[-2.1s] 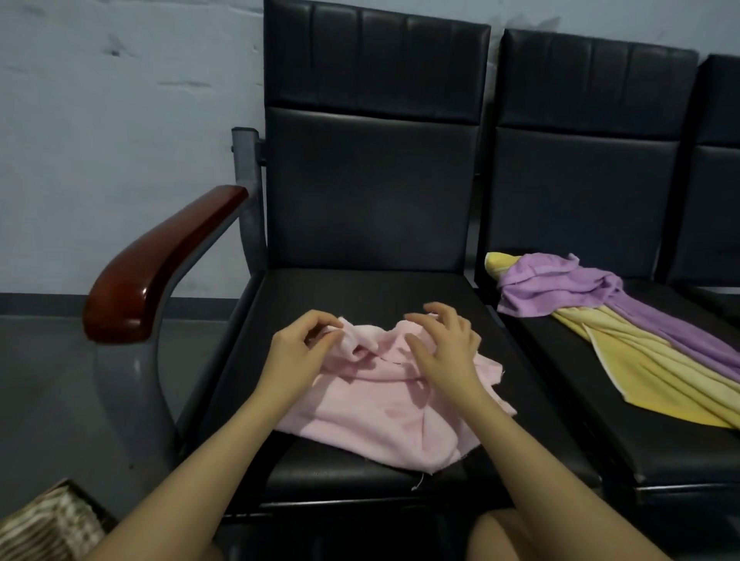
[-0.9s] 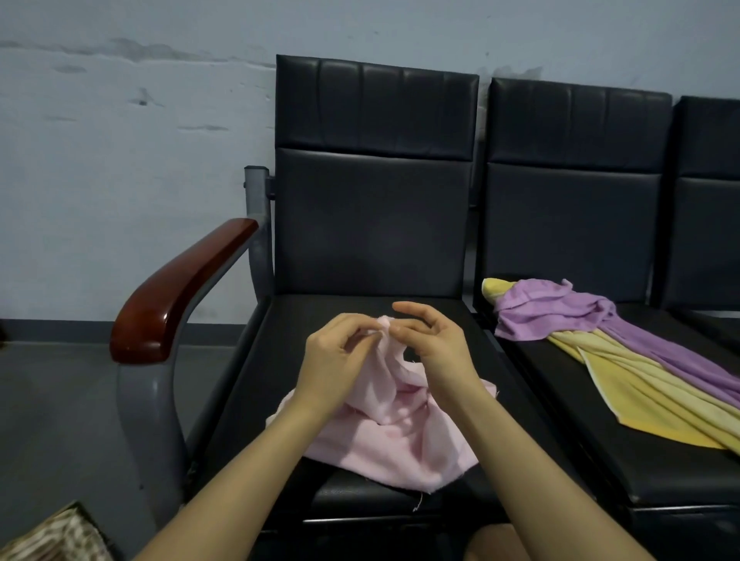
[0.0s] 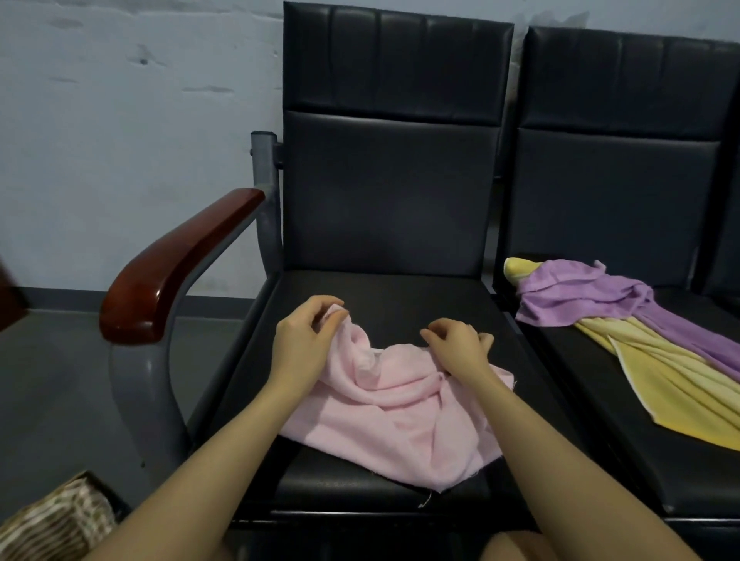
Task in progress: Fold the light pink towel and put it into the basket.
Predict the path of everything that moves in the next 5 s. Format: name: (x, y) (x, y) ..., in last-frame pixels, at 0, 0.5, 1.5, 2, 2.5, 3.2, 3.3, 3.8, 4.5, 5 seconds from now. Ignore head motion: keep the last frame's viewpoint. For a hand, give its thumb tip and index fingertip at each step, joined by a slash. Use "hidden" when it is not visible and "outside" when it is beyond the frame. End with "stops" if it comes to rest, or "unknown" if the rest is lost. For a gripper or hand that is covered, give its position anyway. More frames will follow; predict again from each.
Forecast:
light pink towel: (391, 411) (392, 407) (416, 404) (423, 406) (447, 399) (439, 407) (441, 408) (439, 410) (422, 369) (426, 315)
left hand: (341, 311)/(345, 303) (333, 297)/(340, 286) (433, 323)/(445, 320) (451, 329)/(457, 323) (470, 300)/(472, 300) (462, 306)/(464, 307) (457, 300)/(459, 303) (439, 323)/(441, 309) (328, 223)/(324, 206) (277, 93)/(276, 101)
right hand: (425, 327)/(427, 328) (431, 323)/(427, 320) (479, 317)/(471, 302) (477, 342)/(479, 339) (491, 292)/(483, 283) (484, 304)/(477, 298) (478, 311)/(471, 297) (484, 305)/(477, 295) (581, 256)/(575, 246) (664, 146)/(646, 133)

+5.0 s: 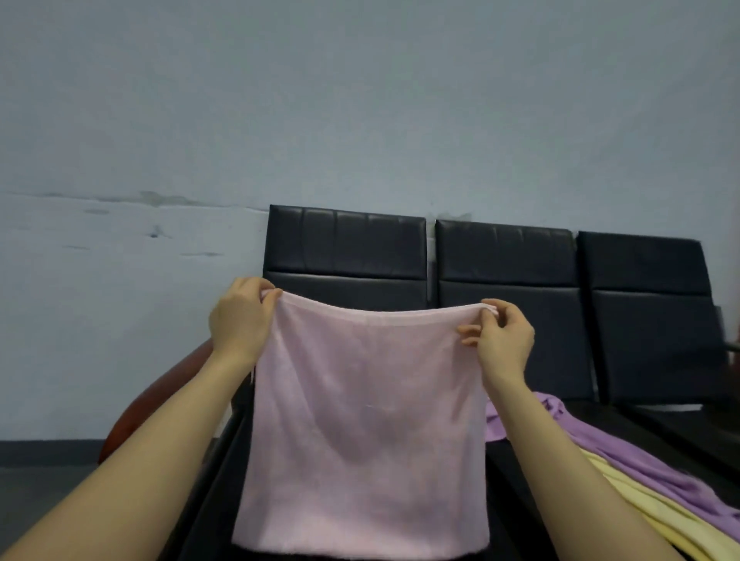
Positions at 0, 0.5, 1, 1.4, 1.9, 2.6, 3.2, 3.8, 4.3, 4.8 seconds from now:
light pink towel: (368, 428) (374, 408) (374, 408) (379, 347) (377, 461) (376, 462) (370, 476) (358, 527) (347, 525) (348, 521)
left hand: (271, 287)/(269, 288) (272, 295)/(271, 298) (287, 306)/(288, 310) (290, 295)/(288, 293) (289, 393)/(289, 395) (297, 404)/(294, 403) (344, 458)/(336, 440) (293, 477)/(278, 461) (280, 473)/(283, 455) (338, 438)/(340, 419)
right hand: (493, 313)/(482, 305) (500, 315)/(493, 309) (473, 323)/(468, 320) (472, 301)/(471, 295) (471, 394)/(465, 395) (452, 404)/(448, 401) (392, 461)/(390, 439) (386, 496)/(383, 482) (356, 512)/(351, 482) (373, 476)/(366, 471)

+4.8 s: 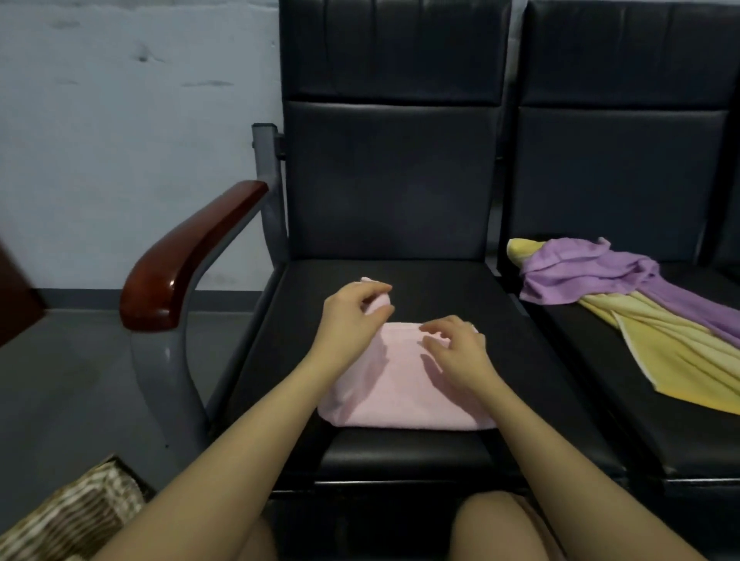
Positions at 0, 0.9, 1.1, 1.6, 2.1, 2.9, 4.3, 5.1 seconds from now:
light pink towel: (399, 379) (443, 375) (433, 373) (431, 364) (429, 365) (428, 357) (431, 346) (420, 366)
left hand: (387, 300)/(388, 279) (425, 357)/(418, 332) (416, 358)/(405, 327) (416, 360)/(409, 330) (402, 410)/(392, 386) (379, 367)/(383, 364) (414, 328)/(407, 307) (381, 332)/(378, 319)
right hand: (425, 338)/(417, 332) (469, 329)/(463, 310) (453, 348)/(460, 323) (452, 350)/(444, 348) (455, 414)/(460, 398) (482, 390)/(475, 383) (451, 329)/(447, 316) (459, 353)/(454, 334)

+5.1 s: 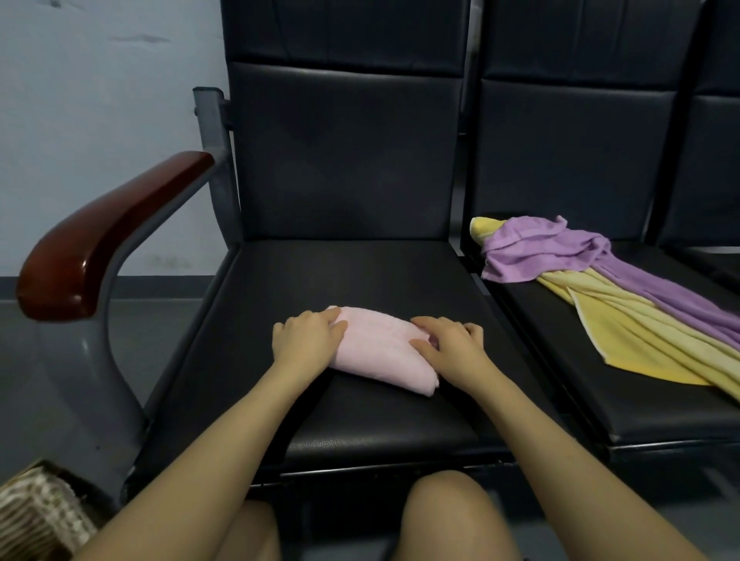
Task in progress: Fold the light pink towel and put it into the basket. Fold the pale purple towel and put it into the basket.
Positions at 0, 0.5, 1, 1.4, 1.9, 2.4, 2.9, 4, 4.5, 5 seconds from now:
light pink towel: (378, 348) (377, 357) (355, 373) (190, 362) outside outside outside hidden hidden hidden
left hand: (337, 315)/(334, 301) (343, 335)/(337, 302) (316, 346)/(317, 315) (129, 334)/(127, 298) outside outside outside (261, 307)/(260, 280) (542, 268)/(537, 258) (620, 273)/(618, 263)
right hand: (417, 333)/(413, 315) (415, 345)/(407, 319) (390, 360)/(378, 342) (242, 335)/(207, 310) outside outside outside (333, 297)/(326, 278) (593, 289)/(589, 283) (653, 283)/(640, 286)

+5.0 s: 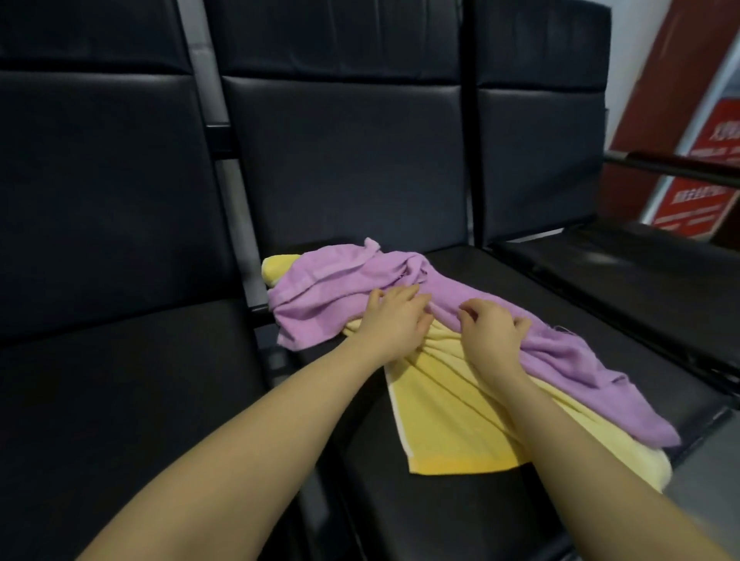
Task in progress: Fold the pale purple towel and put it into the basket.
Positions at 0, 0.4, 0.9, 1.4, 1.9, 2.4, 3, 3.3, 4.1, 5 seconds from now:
pale purple towel: (451, 298) (439, 301) (399, 331) (403, 362) (410, 364) (421, 312) outside outside outside outside
left hand: (428, 310)/(429, 293) (418, 281)/(426, 291) (302, 319)/(310, 335) (351, 349)/(332, 331) (361, 295)/(366, 286) (345, 69)/(352, 47) outside outside outside outside
right hand: (469, 309)/(460, 314) (452, 290)/(444, 290) (355, 338)/(346, 339) (436, 320)/(436, 311) (469, 293)/(456, 299) (505, 131)/(496, 96) outside outside outside outside

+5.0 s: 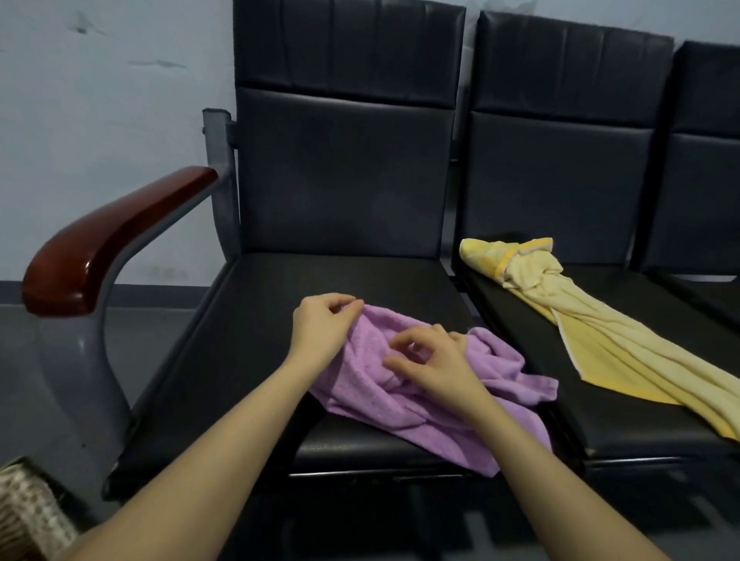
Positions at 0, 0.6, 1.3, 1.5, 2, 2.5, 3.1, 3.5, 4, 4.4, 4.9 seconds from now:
pale purple towel: (416, 387) (400, 383) (421, 392) (421, 384) (453, 303) (393, 230) (376, 289) (374, 312) (379, 232) (379, 221) (364, 322)
left hand: (355, 299)/(358, 296) (338, 301)/(346, 302) (395, 322)/(402, 315) (382, 315)/(385, 284) (376, 148)/(358, 108) outside (241, 122)/(242, 113) (241, 174)/(243, 179) (259, 72)/(263, 78) (256, 142)/(256, 144) (292, 289)/(287, 287)
right hand: (386, 355)/(391, 353) (418, 322)/(410, 320) (434, 320)/(431, 306) (447, 314)/(443, 315) (521, 159)/(525, 140) (567, 70)/(595, 10) (541, 142)/(534, 145) (508, 196)/(499, 197) (512, 99)/(505, 98) (508, 153)/(502, 147) (448, 285)/(445, 285)

